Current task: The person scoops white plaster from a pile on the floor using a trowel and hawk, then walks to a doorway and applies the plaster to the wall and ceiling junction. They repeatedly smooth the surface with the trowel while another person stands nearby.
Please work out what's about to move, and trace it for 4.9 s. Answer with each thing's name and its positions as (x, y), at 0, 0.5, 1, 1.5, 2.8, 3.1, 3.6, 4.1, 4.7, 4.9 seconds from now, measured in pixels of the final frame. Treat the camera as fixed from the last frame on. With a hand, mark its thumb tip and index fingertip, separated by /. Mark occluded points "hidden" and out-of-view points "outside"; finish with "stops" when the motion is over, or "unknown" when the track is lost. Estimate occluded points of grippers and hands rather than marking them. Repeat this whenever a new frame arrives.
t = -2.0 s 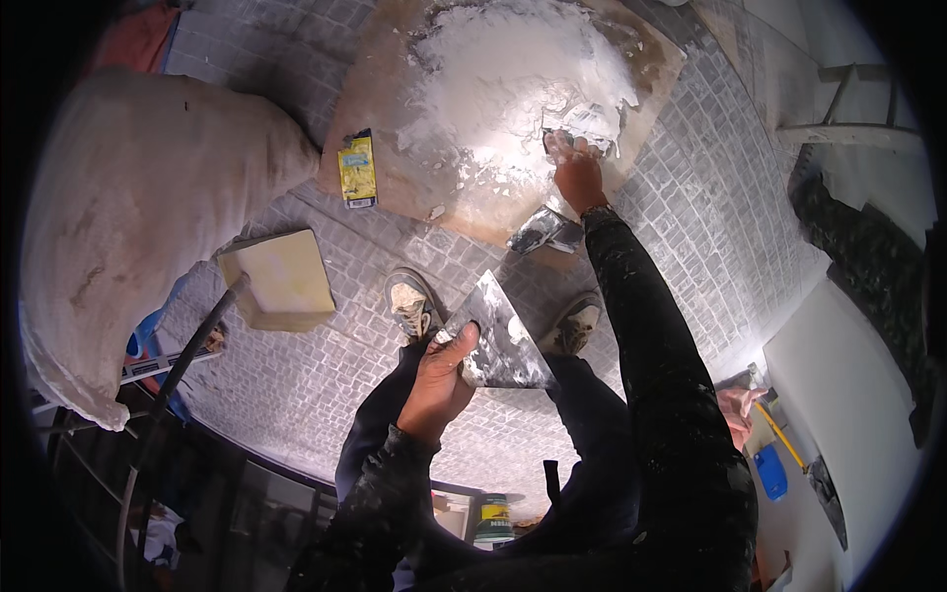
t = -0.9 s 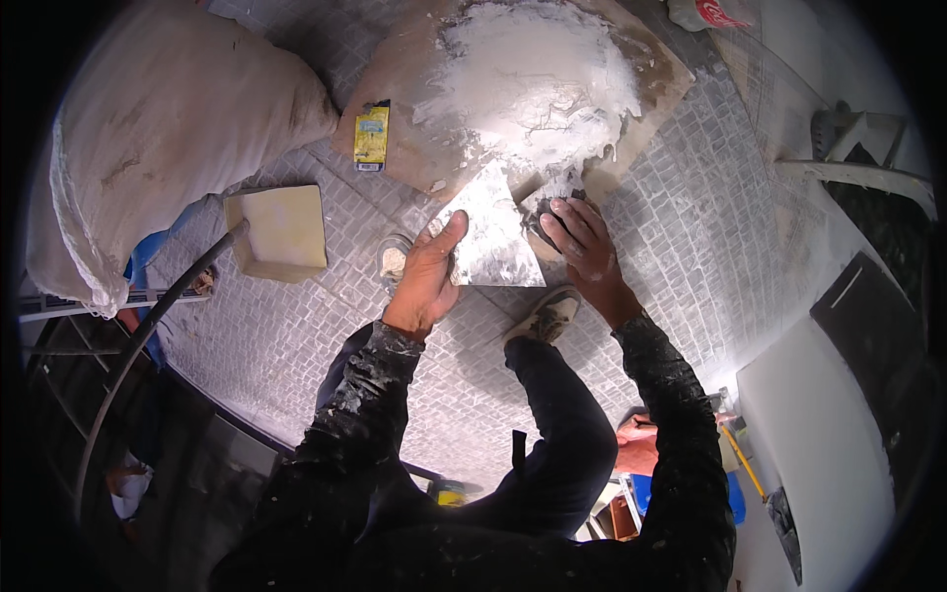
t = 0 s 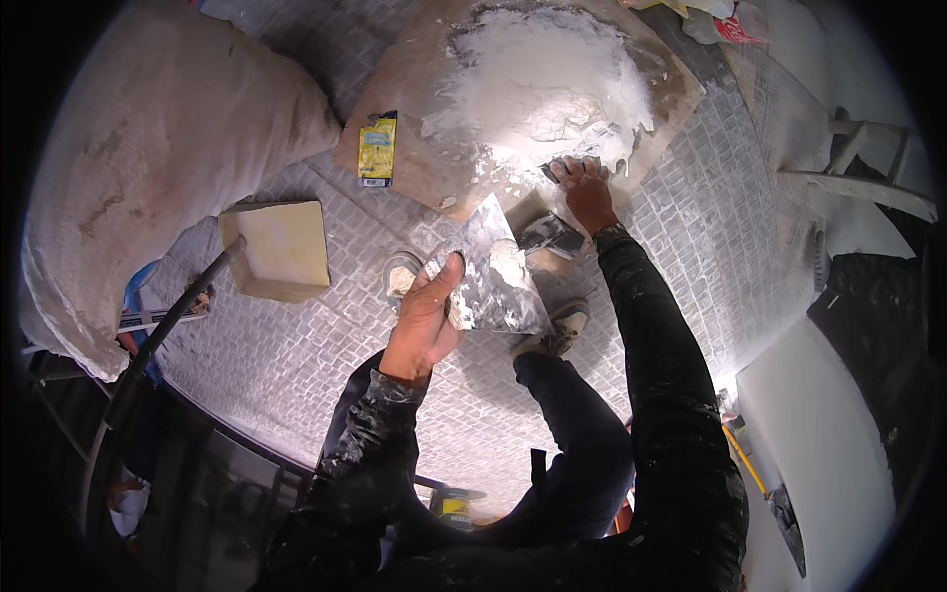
metal plastering scraper: (491, 275) (517, 318) hidden hidden outside outside outside (198, 567) (160, 549) (154, 541)
metal plastering scraper: (568, 167) (607, 323) hidden hidden outside (206, 534) (152, 485) (140, 473) (131, 464) (129, 461)
left hand: (449, 256)/(469, 240) (480, 295)/(505, 271) unknown
right hand: (569, 184)/(556, 165) (619, 368)/(603, 360) unknown

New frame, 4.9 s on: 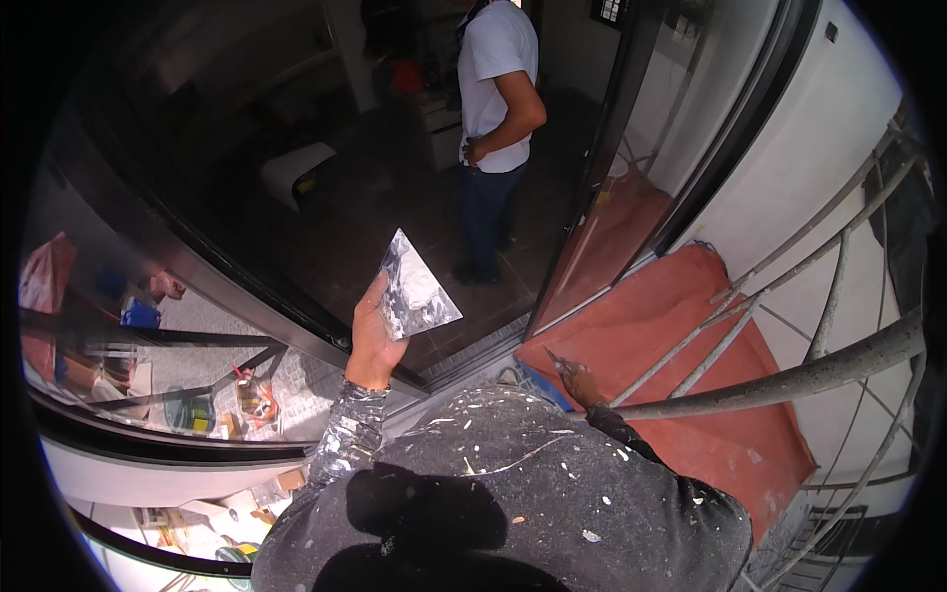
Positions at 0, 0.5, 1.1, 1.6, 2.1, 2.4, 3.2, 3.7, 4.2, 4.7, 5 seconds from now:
metal plastering scraper: (413, 292) (427, 234) (436, 207) (405, 235) (509, 211) (533, 158) (574, 69) (585, 23) (598, 9) (605, 3) outside
metal plastering scraper: (559, 361) (508, 254) (550, 300) (519, 271) (533, 273) (545, 229) (594, 107) (613, 114) (625, 120) (641, 87) (650, 73)
left hand: (383, 272)/(401, 262) (396, 216)/(415, 208) (396, 178)/(429, 173) (369, 209)/(394, 207) (493, 176)/(512, 180) (526, 136)/(540, 144) (564, 57)/(572, 63) (576, 16)/(583, 20) (593, 2)/(599, 5) outside/(604, 1) outside
right hand: (560, 370)/(558, 365) (513, 261)/(512, 256) (553, 307)/(552, 296) (518, 279)/(514, 269) (528, 279)/(527, 267) (548, 239)/(549, 229) (599, 115)/(599, 111) (634, 160)/(635, 165) (628, 120)/(629, 124) (643, 86)/(644, 90) (650, 79)/(651, 84)

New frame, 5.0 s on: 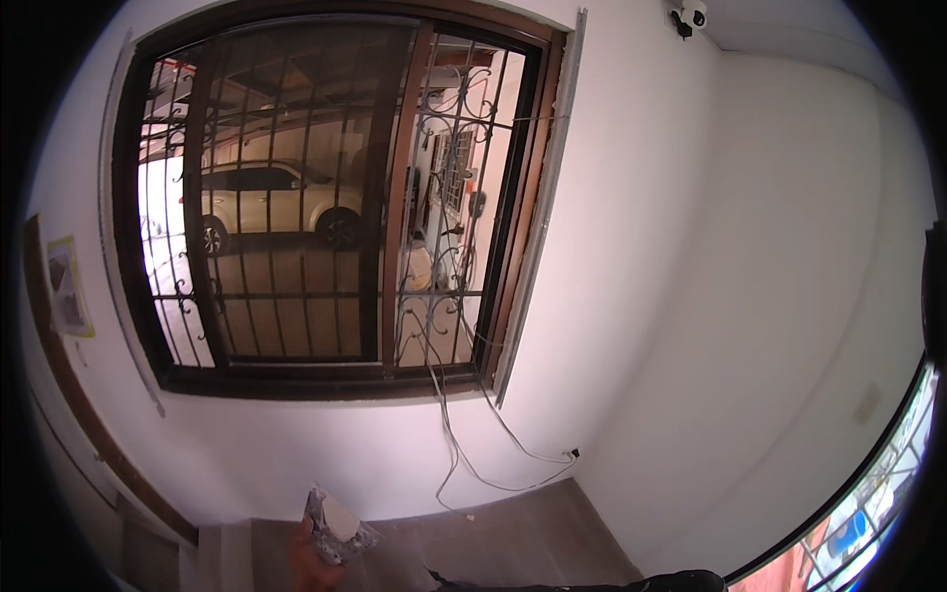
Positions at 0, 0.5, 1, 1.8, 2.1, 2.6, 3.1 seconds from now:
metal plastering scraper: (336, 525) (409, 431) (425, 380) (489, 325) (489, 324) (499, 326) (506, 335)
metal plastering scraper: (537, 568) (527, 514) (514, 439) (519, 346) (506, 330) (512, 302) (537, 325)
left hand: (310, 518)/(327, 507) (393, 414)/(409, 408) (420, 362)/(425, 372) (471, 305)/(493, 311) (472, 310)/(491, 312) (475, 322)/(485, 315) (513, 308)/(528, 318)
right hand: (539, 569)/(540, 569) (526, 525)/(525, 526) (513, 460)/(513, 448) (524, 354)/(533, 365) (512, 338)/(519, 342) (517, 321)/(519, 308) (548, 316)/(548, 313)

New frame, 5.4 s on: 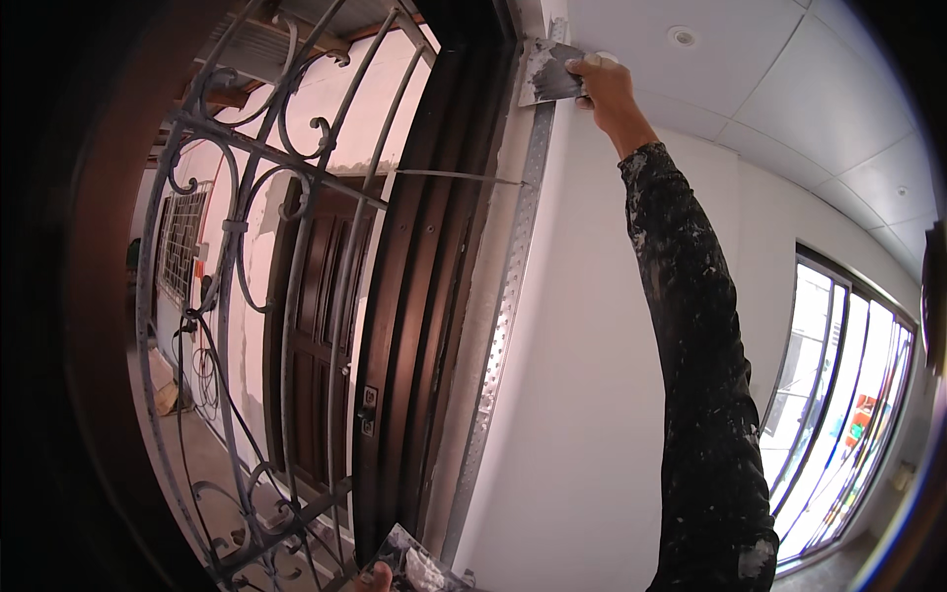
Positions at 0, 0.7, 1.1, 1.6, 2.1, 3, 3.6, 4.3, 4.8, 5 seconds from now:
metal plastering scraper: (550, 73) (547, 68) (566, 71) (543, 70) (562, 74) (561, 69) (558, 68) (548, 66) (577, 69) (555, 66)
left hand: (383, 560)/(402, 575) (374, 558)/(386, 577) (371, 560)/(382, 576) (371, 556)/(384, 580) (368, 558)/(389, 568) (372, 557)/(387, 572) (375, 555)/(389, 569) (374, 554)/(383, 573) (372, 555)/(384, 572) (370, 552)/(384, 566)
right hand: (566, 60)/(574, 66) (564, 55)/(573, 62) (581, 56)/(588, 62) (560, 57)/(569, 63) (579, 61)/(583, 66) (576, 52)/(584, 61) (572, 53)/(582, 61) (563, 48)/(570, 55) (593, 55)/(602, 66) (573, 51)/(582, 62)

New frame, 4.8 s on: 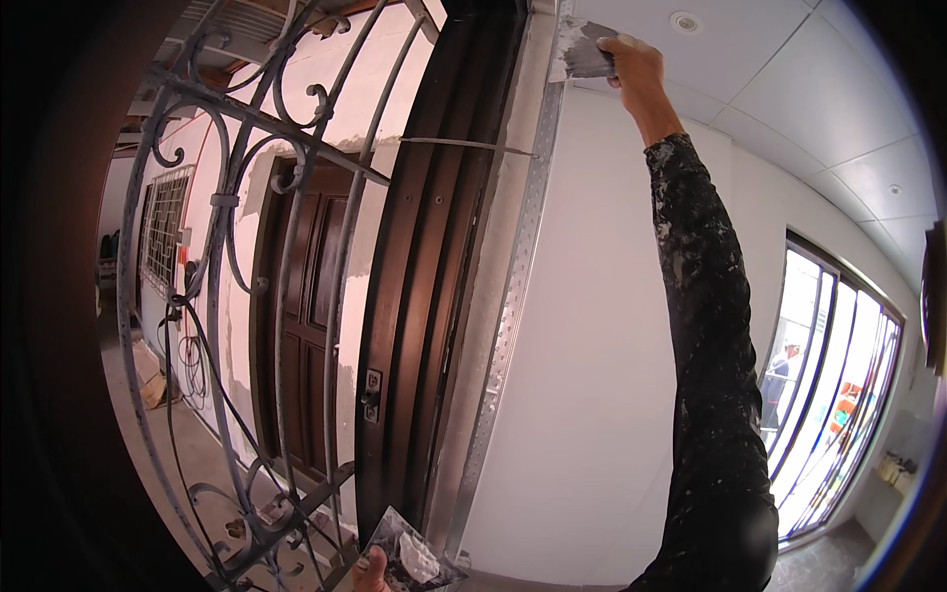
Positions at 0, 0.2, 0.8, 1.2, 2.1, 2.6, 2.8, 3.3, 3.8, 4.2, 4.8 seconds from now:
metal plastering scraper: (405, 554) (406, 555) (406, 555) (406, 554) (405, 556) (402, 554) (402, 554) (412, 566) (517, 559) (605, 500) (567, 479)
metal plastering scraper: (584, 50) (562, 47) (556, 66) (553, 46) (555, 72) (552, 47) (555, 46) (633, 81) (647, 390) (617, 453) (634, 453)
left hand: (376, 550)/(389, 567) (373, 548)/(388, 560) (375, 550)/(391, 554) (373, 550)/(390, 563) (369, 553)/(384, 563) (369, 549)/(377, 572) (369, 552)/(378, 573) (377, 561)/(392, 553) (490, 550)/(497, 532) (587, 485)/(590, 467) (567, 490)/(533, 468)
right hand: (602, 38)/(610, 48) (581, 32)/(590, 43) (572, 47)/(579, 56) (573, 31)/(580, 40) (570, 55)/(577, 62) (571, 32)/(577, 39) (574, 30)/(579, 38) (655, 74)/(658, 85) (667, 362)/(642, 360) (628, 422)/(603, 431) (650, 449)/(656, 427)

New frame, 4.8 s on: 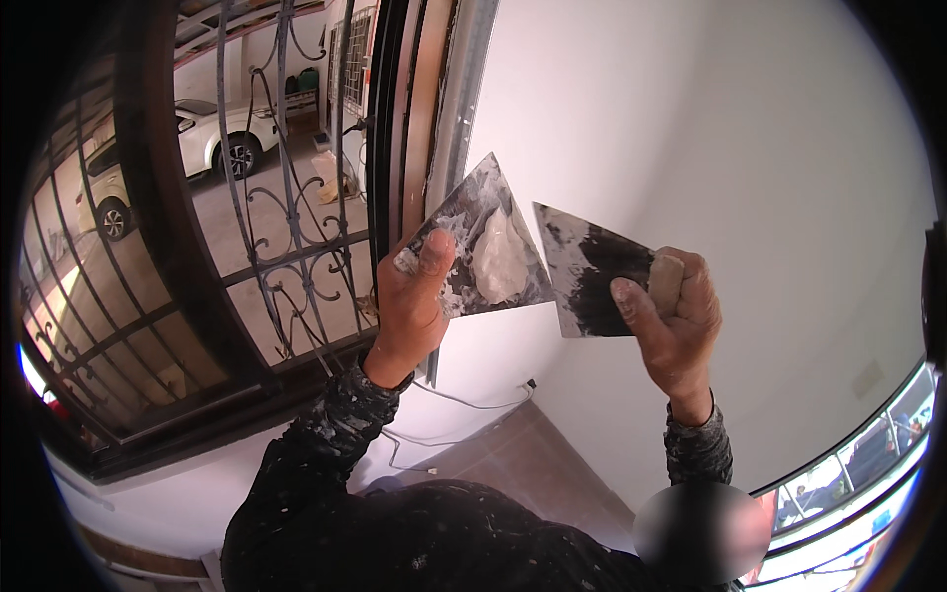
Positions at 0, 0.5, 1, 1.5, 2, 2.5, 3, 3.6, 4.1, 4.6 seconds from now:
metal plastering scraper: (484, 247) (452, 245) (370, 254) (385, 272) (386, 276) (389, 279) (396, 283) (403, 285) (430, 302) (403, 284)
metal plastering scraper: (592, 274) (578, 161) outside hidden outside hidden hidden hidden outside hidden
left hand: (455, 247)/(455, 217) (407, 269)/(409, 234) (337, 247)/(350, 233) (363, 285)/(359, 254) (364, 292)/(357, 255) (368, 296)/(362, 258) (373, 302)/(366, 267) (381, 270)/(392, 268) (412, 305)/(410, 275) (387, 289)/(391, 266)
right hand: (621, 286)/(649, 261) (599, 173)/(633, 155) unknown

